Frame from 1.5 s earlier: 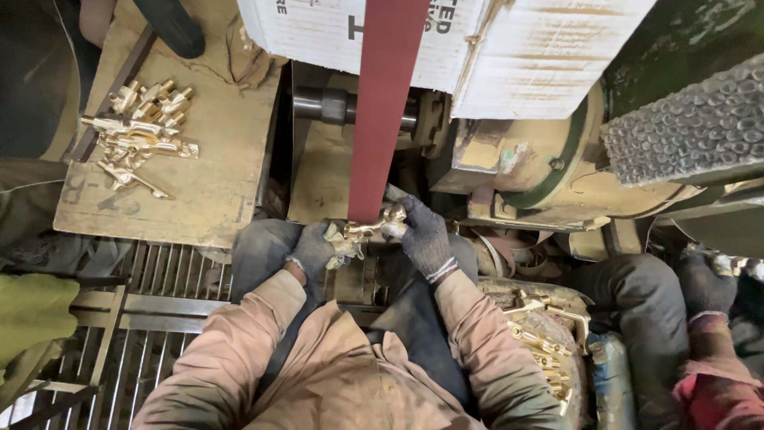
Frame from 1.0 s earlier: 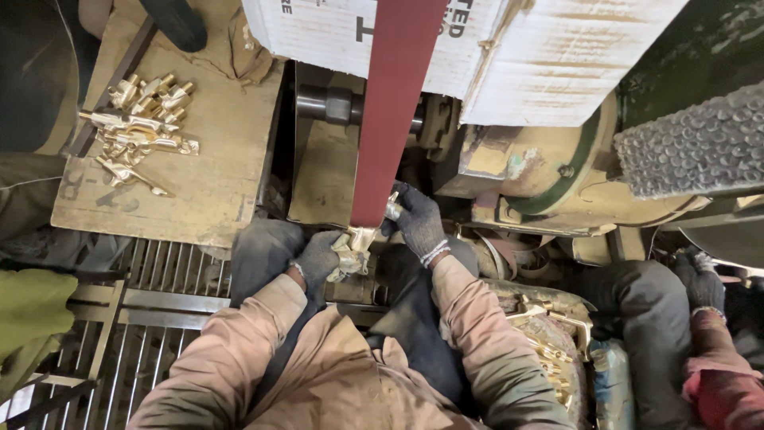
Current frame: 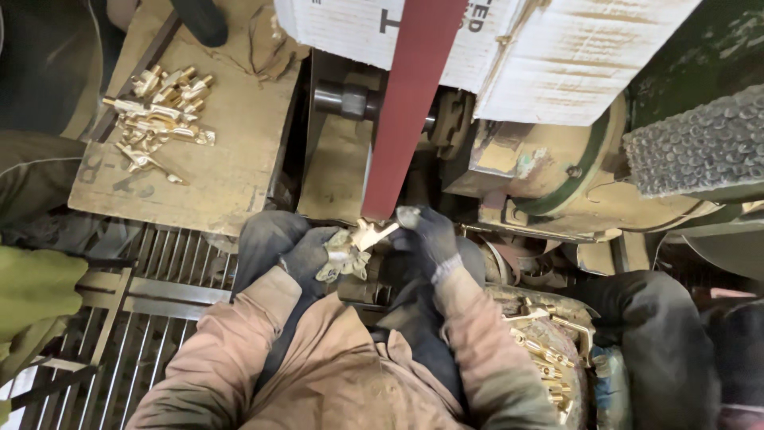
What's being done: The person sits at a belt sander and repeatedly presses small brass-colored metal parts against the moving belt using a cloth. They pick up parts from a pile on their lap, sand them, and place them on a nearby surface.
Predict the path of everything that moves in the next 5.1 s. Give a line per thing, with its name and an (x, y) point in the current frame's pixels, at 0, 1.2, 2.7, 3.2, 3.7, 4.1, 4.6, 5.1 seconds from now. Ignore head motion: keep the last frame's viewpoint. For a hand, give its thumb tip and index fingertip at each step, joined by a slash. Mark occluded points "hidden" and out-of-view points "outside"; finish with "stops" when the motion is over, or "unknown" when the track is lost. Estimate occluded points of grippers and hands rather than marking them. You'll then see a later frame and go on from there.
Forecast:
brass faucet body: (371, 236) (353, 220) (359, 218) (360, 215) (363, 236) (397, 288) (385, 328) (385, 298)
dirty beige cloth: (343, 259) (320, 222) (326, 219) (333, 221) (330, 247) (356, 306) (343, 295) (330, 293)
left hand: (358, 241)/(368, 238) (337, 204)/(344, 187) (340, 200)/(344, 192) (341, 188)/(351, 191) (334, 229)/(347, 220) (367, 321)/(375, 285) (352, 298)/(361, 273) (340, 292)/(348, 269)
right hand: (401, 210)/(398, 207) (386, 237)/(388, 218) (391, 218)/(383, 220) (387, 228)/(383, 223) (393, 251)/(394, 233) (431, 286)/(403, 272) (377, 318)/(370, 306) (404, 321)/(402, 287)

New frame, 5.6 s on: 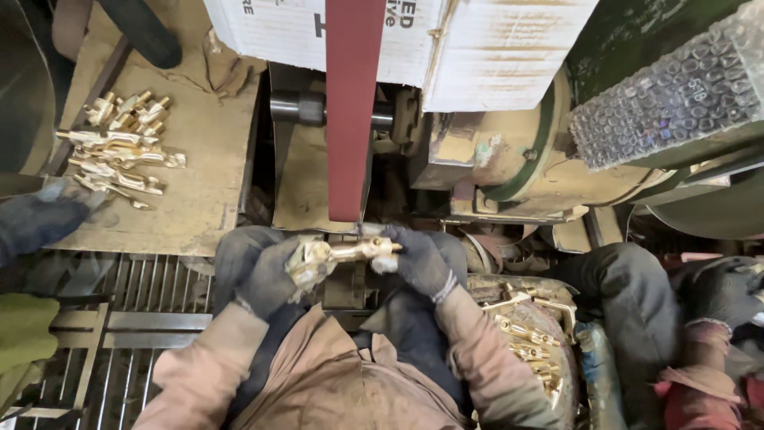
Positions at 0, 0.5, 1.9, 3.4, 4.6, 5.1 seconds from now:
brass faucet body: (351, 251) (352, 227) (344, 225) (368, 287) (364, 231) (352, 227)
dirty beige cloth: (307, 268) (312, 242) (320, 243) (316, 290) (329, 246) (319, 247)
left hand: (325, 269)/(327, 246) (331, 232)/(331, 226) (327, 217)/(333, 218) (326, 289)/(342, 271) (335, 229)/(341, 218) (323, 232)/(332, 223)
right hand: (375, 264)/(376, 245) (366, 229)/(363, 211) (373, 208)/(365, 216) (392, 305)/(392, 275) (389, 235)/(385, 224) (375, 224)/(374, 211)

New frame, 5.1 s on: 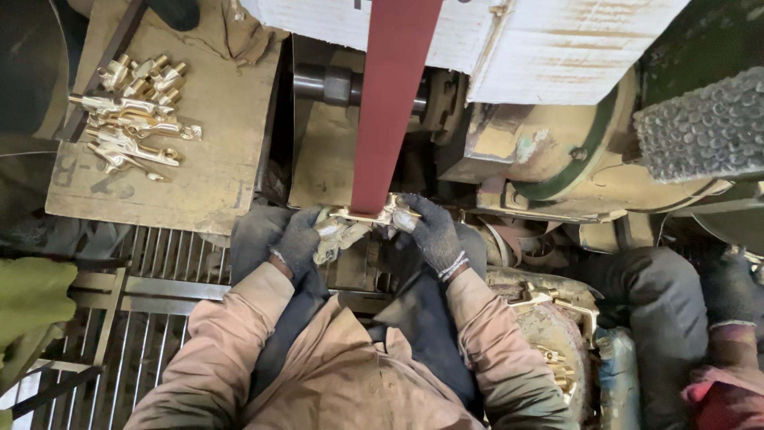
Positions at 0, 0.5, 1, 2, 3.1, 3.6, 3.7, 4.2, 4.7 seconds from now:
brass faucet body: (372, 216) (367, 217) (363, 271) (472, 310) (542, 385) hidden hidden hidden hidden
brass faucet body: (124, 161) (124, 161) (124, 161) (124, 161) (124, 161) (124, 161) (124, 161) (120, 160) (131, 183)
dirty beige cloth: (337, 235) (336, 234) (323, 259) (334, 267) (333, 267) (300, 235) (268, 218) (129, 174) (121, 208)
left hand: (342, 220)/(352, 210) (339, 212)/(346, 214) (336, 255)/(346, 238) (337, 264)/(347, 250) (336, 264)/(346, 253) (306, 235)/(303, 213) (280, 215)/(269, 191) (144, 159)/(122, 164) (134, 193)/(115, 192)
right hand: (398, 215)/(396, 201) (393, 204)/(388, 215) (380, 303)/(377, 280) (489, 350)/(470, 319) (562, 374)/(555, 360) (466, 294)/(461, 276) (430, 289)/(429, 266) (421, 268)/(419, 248) (424, 268)/(422, 252)

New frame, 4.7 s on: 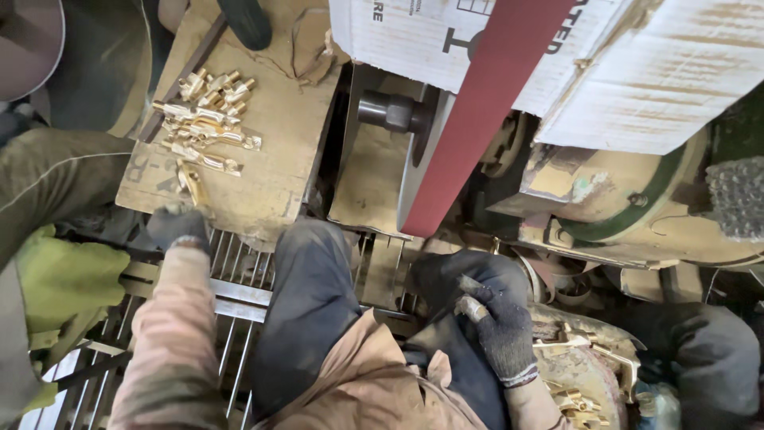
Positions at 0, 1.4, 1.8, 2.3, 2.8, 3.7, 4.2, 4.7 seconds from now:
brass faucet body: (191, 186) (451, 326) (426, 313) (421, 245) (420, 241) (410, 241) (403, 245) (400, 273)
dirty beige cloth: (185, 211) (383, 321) (383, 309) (385, 253) (392, 257) (396, 276) (398, 269) (362, 282)
left hand: (198, 198)/(182, 196) (369, 298)/(376, 310) (395, 325)/(400, 290) (403, 260)/(402, 239) (408, 264)/(406, 250) (414, 264)/(420, 262) (412, 248)/(422, 248) (379, 292)/(388, 260)
right hand: (466, 300)/(465, 284) (453, 347)/(458, 309) (460, 343)/(465, 289) (448, 260)/(454, 244) (443, 243)/(454, 231) (433, 204)/(428, 203) (429, 201)/(425, 212) (453, 281)/(444, 261)

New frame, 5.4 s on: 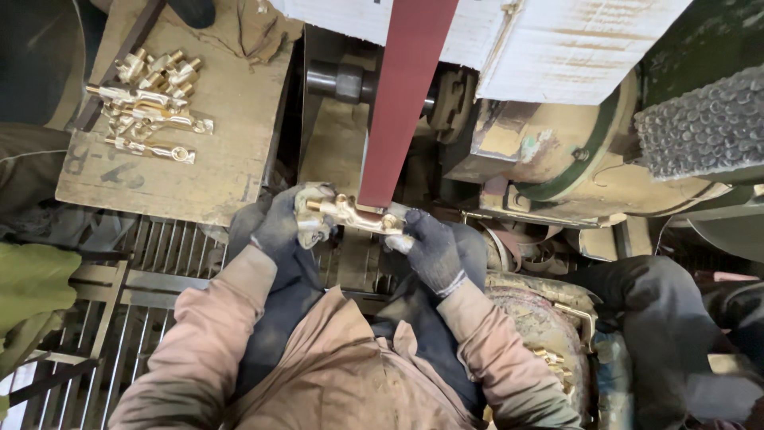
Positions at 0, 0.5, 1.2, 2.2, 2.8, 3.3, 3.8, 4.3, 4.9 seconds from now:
brass faucet body: (355, 215) (352, 202) (353, 205) (358, 203) (365, 251) (411, 297) (392, 324) (402, 297) (378, 217)
dirty beige cloth: (313, 215) (321, 207) (322, 209) (327, 212) (320, 264) (336, 280) (348, 299) (347, 288) (331, 229)
left hand: (332, 221)/(335, 189) (340, 197)/(339, 176) (343, 202)/(342, 180) (336, 190)/(341, 179) (337, 261)/(337, 235) (353, 300)/(358, 263) (358, 315)/(374, 285) (357, 291)/(370, 272) (351, 230)/(350, 210)
right hand: (389, 237)/(395, 222) (391, 209)/(385, 205) (393, 213)/(386, 205) (385, 214)/(385, 208) (414, 266)/(401, 238) (416, 278)/(392, 279) (397, 307)/(390, 315) (412, 321)/(411, 277) (392, 230)/(397, 206)

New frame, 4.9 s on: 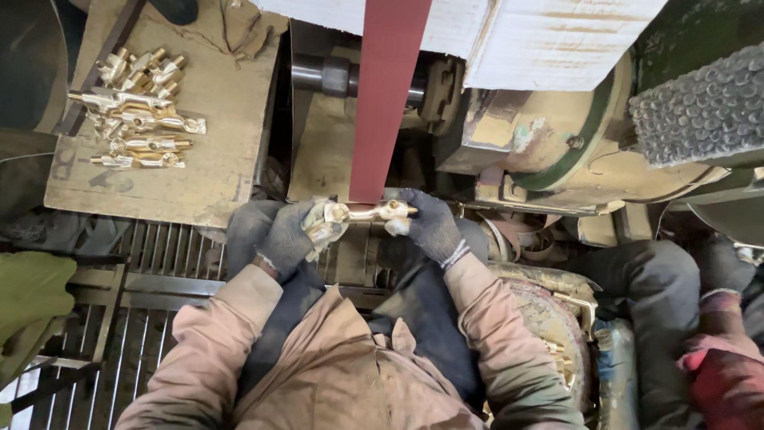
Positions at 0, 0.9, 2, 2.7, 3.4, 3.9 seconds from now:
brass faucet body: (370, 213) (370, 205) (366, 205) (370, 205) (384, 259) (391, 224)
dirty beige cloth: (322, 227) (334, 221) (336, 223) (339, 227) (333, 262) (343, 234)
left hand: (342, 227)/(341, 207) (343, 202)/(345, 203) (341, 200)/(348, 198) (344, 205)/(349, 202) (344, 261)/(354, 248) (353, 224)/(360, 217)
right hand: (385, 226)/(390, 201) (390, 207)/(389, 196) (392, 194)/(387, 196) (399, 188)/(389, 198) (406, 275)/(407, 247) (418, 239)/(418, 225)

